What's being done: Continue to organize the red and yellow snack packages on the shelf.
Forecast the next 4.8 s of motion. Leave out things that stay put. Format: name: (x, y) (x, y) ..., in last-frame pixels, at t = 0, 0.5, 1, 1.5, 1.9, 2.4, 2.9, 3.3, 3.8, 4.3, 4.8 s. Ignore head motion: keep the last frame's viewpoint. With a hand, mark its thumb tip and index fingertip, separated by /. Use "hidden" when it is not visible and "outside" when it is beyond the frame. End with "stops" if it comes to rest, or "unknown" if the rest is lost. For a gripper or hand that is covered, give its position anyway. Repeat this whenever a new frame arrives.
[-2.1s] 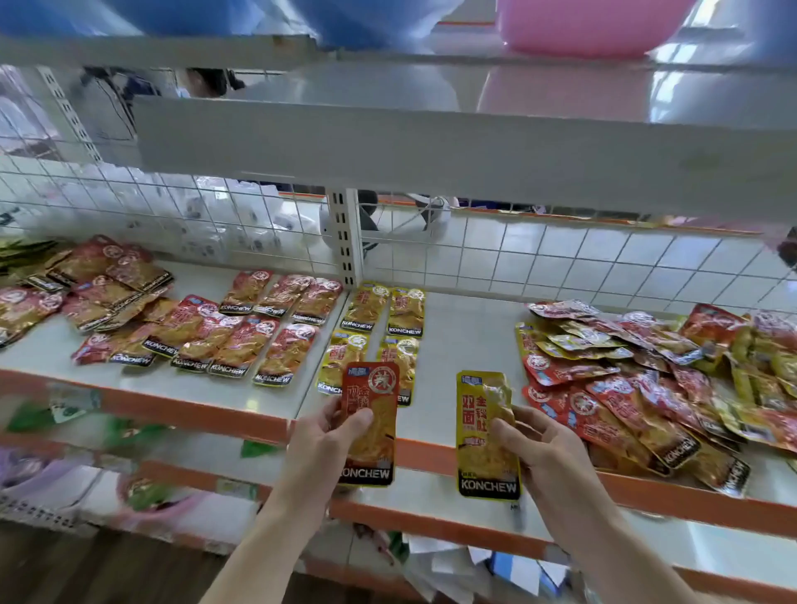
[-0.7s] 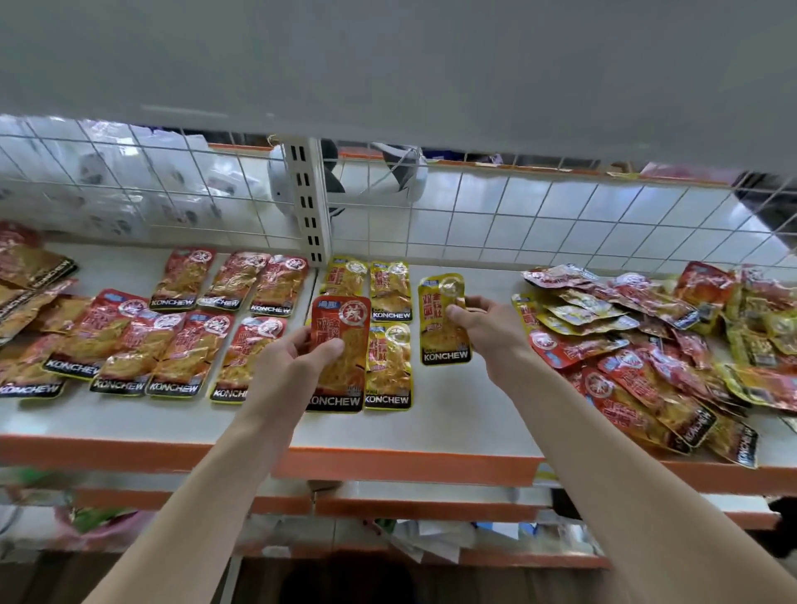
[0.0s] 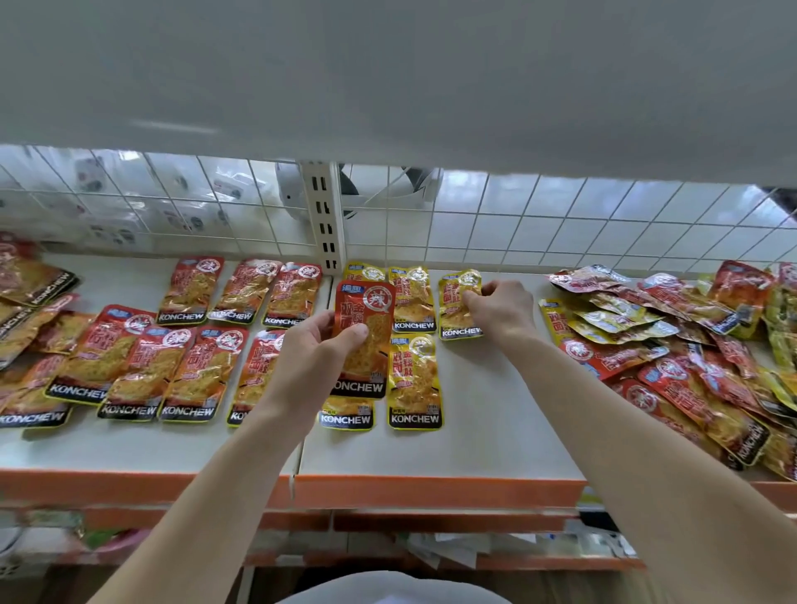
red snack packet: (361, 339) (358, 351) (355, 364) (323, 357) (240, 373) (9, 402) outside (1, 344) (85, 291) (133, 281) (143, 282)
left hand: (365, 328)/(373, 317) (362, 338)/(368, 329) (356, 351)/(363, 341) (324, 344)/(330, 337) (236, 351)/(232, 343) outside outside outside (77, 282)/(74, 277) (126, 268)/(112, 278) (130, 269)/(115, 275)
right hand: (469, 291)/(474, 306) (463, 303)/(480, 292) (454, 313)/(461, 285) (459, 309)/(465, 279) (368, 335)/(375, 294) (162, 386)/(192, 331) (18, 422)/(72, 358) (49, 367)/(97, 312) (94, 331)/(131, 287) (115, 320)/(152, 287) (103, 324)/(143, 293)

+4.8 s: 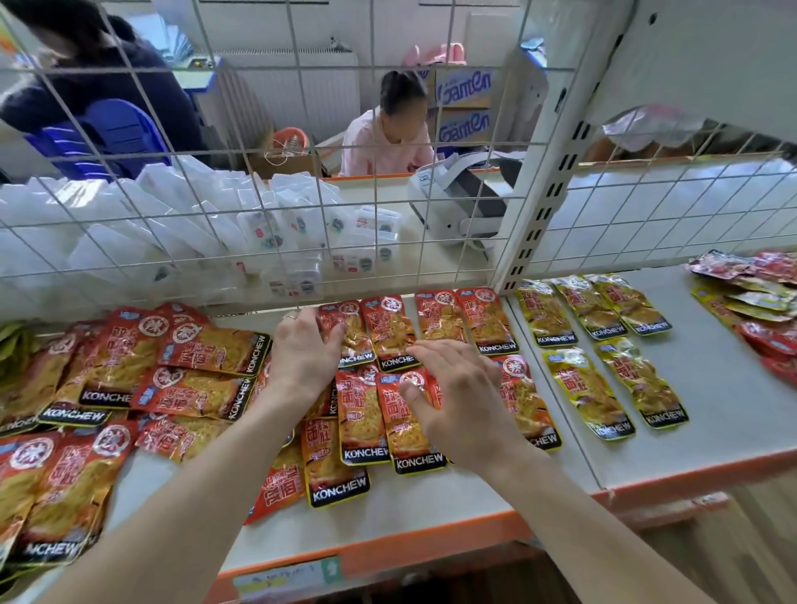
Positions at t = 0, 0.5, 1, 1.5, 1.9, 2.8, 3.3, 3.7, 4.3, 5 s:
red snack packet: (75, 492) (75, 492) (75, 492) (75, 492) (75, 492) (75, 492) (75, 492) (75, 492) (7, 428) (164, 439)
red snack packet: (193, 394) (193, 394) (116, 385) (98, 382) (98, 382) (98, 382) (98, 382) (98, 382) (78, 394) (250, 415)
red snack packet: (361, 415) (363, 416) (240, 442) (215, 451) stops
red snack packet: (333, 461) (343, 476) (201, 510) (154, 504) stops
red snack packet: (279, 483) (248, 490) (87, 541) (79, 534) stops
left hand: (342, 322)/(321, 331) (367, 415)/(330, 371) (220, 447)/(204, 414) (350, 383)/(346, 342) (360, 366)/(361, 330) (335, 404)/(329, 357) (118, 508)/(104, 459) (36, 473)/outside outside (134, 448)/(133, 439)
right hand: (401, 382)/(404, 345) (394, 387)/(391, 349) (361, 396)/(363, 361) (379, 372)/(379, 340) (380, 373)/(379, 333) (363, 400)/(358, 359) (180, 466)/(173, 421) (65, 426)/(99, 383) (71, 403)/(100, 374) (258, 422)/(261, 397)

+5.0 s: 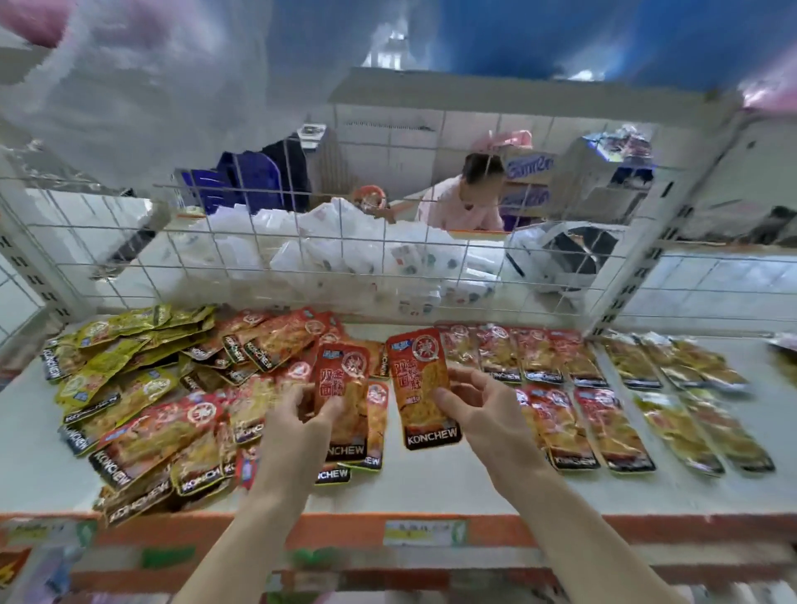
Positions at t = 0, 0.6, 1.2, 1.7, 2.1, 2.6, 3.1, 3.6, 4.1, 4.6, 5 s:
red snack packet: (341, 401) (484, 434) (526, 449) (588, 452) (589, 457) (586, 456) (584, 459) (580, 461) (582, 459) (571, 454) (571, 454)
red snack packet: (422, 387) (560, 421) (605, 437) (658, 446) (645, 458) (644, 459) (641, 461) (634, 462) stops
left hand: (341, 397)/(340, 390) (479, 423)/(477, 417) (521, 436)/(520, 431) (591, 445)/(584, 435) (590, 444)/(575, 430) (587, 451)/(583, 444) (585, 456)/(579, 462) (580, 476)/(567, 464) (602, 487)/(585, 461) (618, 499)/(605, 467) (758, 542)/(740, 492)
right hand: (432, 392)/(433, 375) (575, 425)/(570, 413) (620, 441)/(620, 430) (673, 448)/(673, 438) (654, 461)/(660, 454) (650, 456)/(662, 451) (655, 458)/(655, 454) (652, 464)/(648, 446) (635, 490)/(630, 456) (673, 493)/(676, 451) outside

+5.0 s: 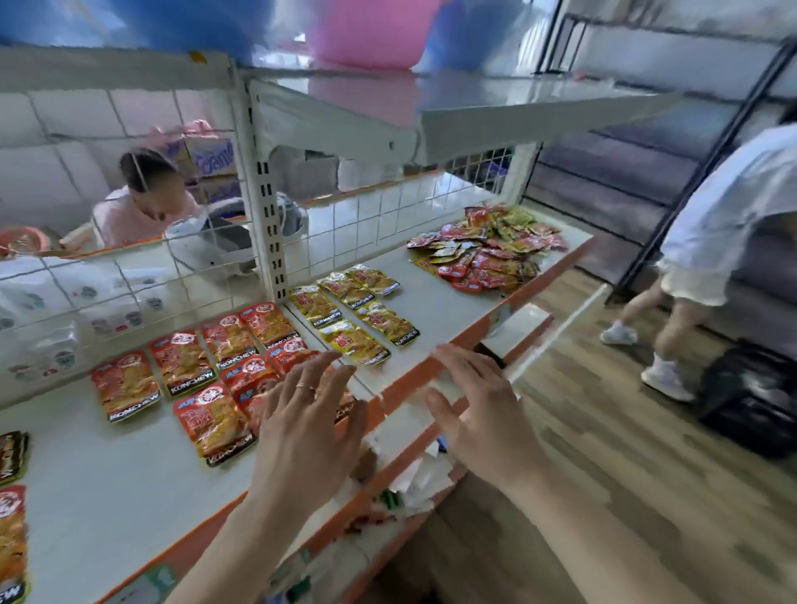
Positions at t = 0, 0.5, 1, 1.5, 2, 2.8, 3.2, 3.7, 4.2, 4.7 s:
red snack packet: hidden hidden hidden hidden hidden (499, 253) (499, 253) (503, 250) (504, 251) (473, 297)
red snack packet: hidden hidden hidden hidden (534, 241) (534, 241) (530, 243) (526, 240) (534, 233) (516, 264)
left hand: (358, 403)/(351, 372) (471, 374)/(451, 341) (577, 348)/(545, 312) (577, 312)/(551, 288) (543, 279)/(526, 254) (541, 247)/(521, 241) (516, 237)/(505, 243) (510, 235)/(499, 232) (507, 239)/(502, 230) (476, 286)/(476, 271)
right hand: (428, 387)/(427, 348) (532, 363)/(529, 322) (631, 332)/(605, 301) (618, 296)/(595, 276) (578, 252)/(561, 240) (558, 243)/(548, 227) (538, 249)/(526, 231) (539, 242)/(529, 234) (541, 237)/(536, 206) (517, 249)/(504, 238)

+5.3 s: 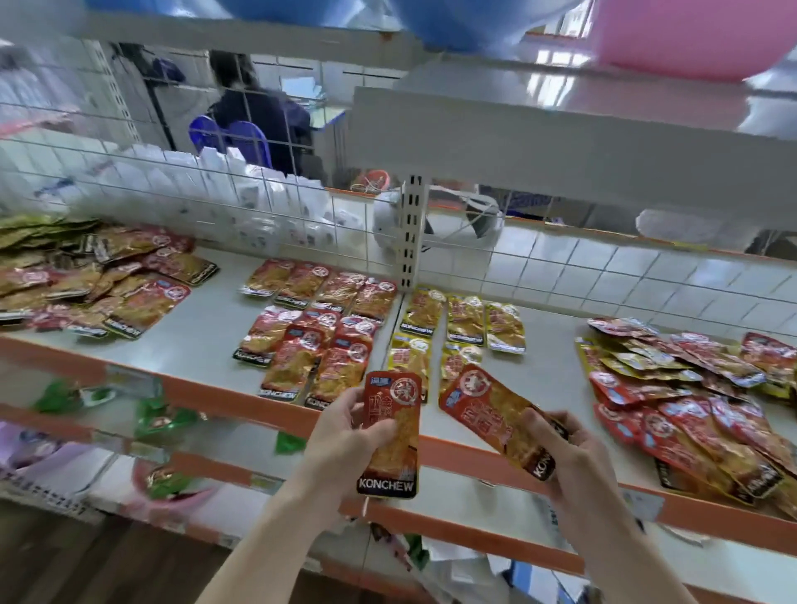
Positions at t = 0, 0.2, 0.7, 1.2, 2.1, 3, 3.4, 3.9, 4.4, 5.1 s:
red snack packet: (390, 433) (358, 437) (330, 429) (276, 418) (119, 385) (202, 325) (221, 323) stops
red snack packet: (503, 422) (455, 441) (413, 430) (357, 413) (192, 393) (248, 340) (249, 345) (248, 350) (243, 349) (250, 356)
left hand: (400, 426)/(392, 395) (366, 427)/(360, 413) (330, 410)/(326, 395) (276, 401)/(271, 392) (111, 371)/(113, 359) (201, 314)/(201, 305) (219, 314)/(219, 304) (220, 315)/(220, 307) (221, 319)/(224, 304) (221, 324)/(218, 316)
right hand: (516, 417)/(520, 422) (467, 439)/(473, 432) (419, 431)/(411, 419) (364, 411)/(362, 399) (189, 392)/(202, 379) (252, 340)/(253, 328) (249, 337)/(265, 328) (246, 337)/(283, 311) (242, 338)/(272, 309) (241, 365)/(256, 347)

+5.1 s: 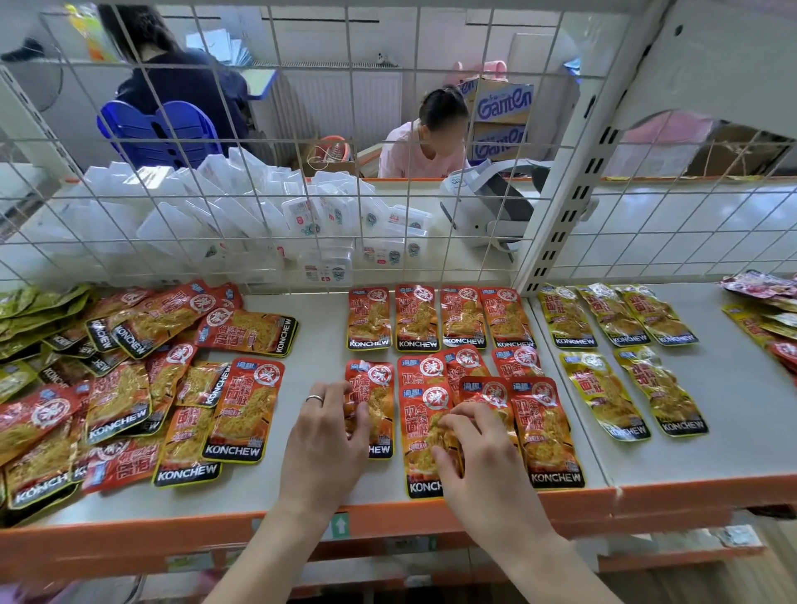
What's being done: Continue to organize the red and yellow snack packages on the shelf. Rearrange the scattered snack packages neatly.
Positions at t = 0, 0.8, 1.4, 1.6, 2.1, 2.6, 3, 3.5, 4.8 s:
left hand: (365, 405)/(354, 395) (460, 439)/(450, 387) (457, 437)/(447, 388) (453, 438)/(446, 391) (448, 432)/(436, 387) (360, 430)/(340, 386) (211, 457)/(196, 411) outside outside
right hand: (429, 457)/(433, 426) (467, 412)/(457, 365) (469, 427)/(456, 373) (467, 429)/(451, 376) (465, 426)/(457, 369) (395, 422)/(383, 362) (249, 446)/(259, 377) (24, 502)/(102, 403) (10, 432)/(50, 363)

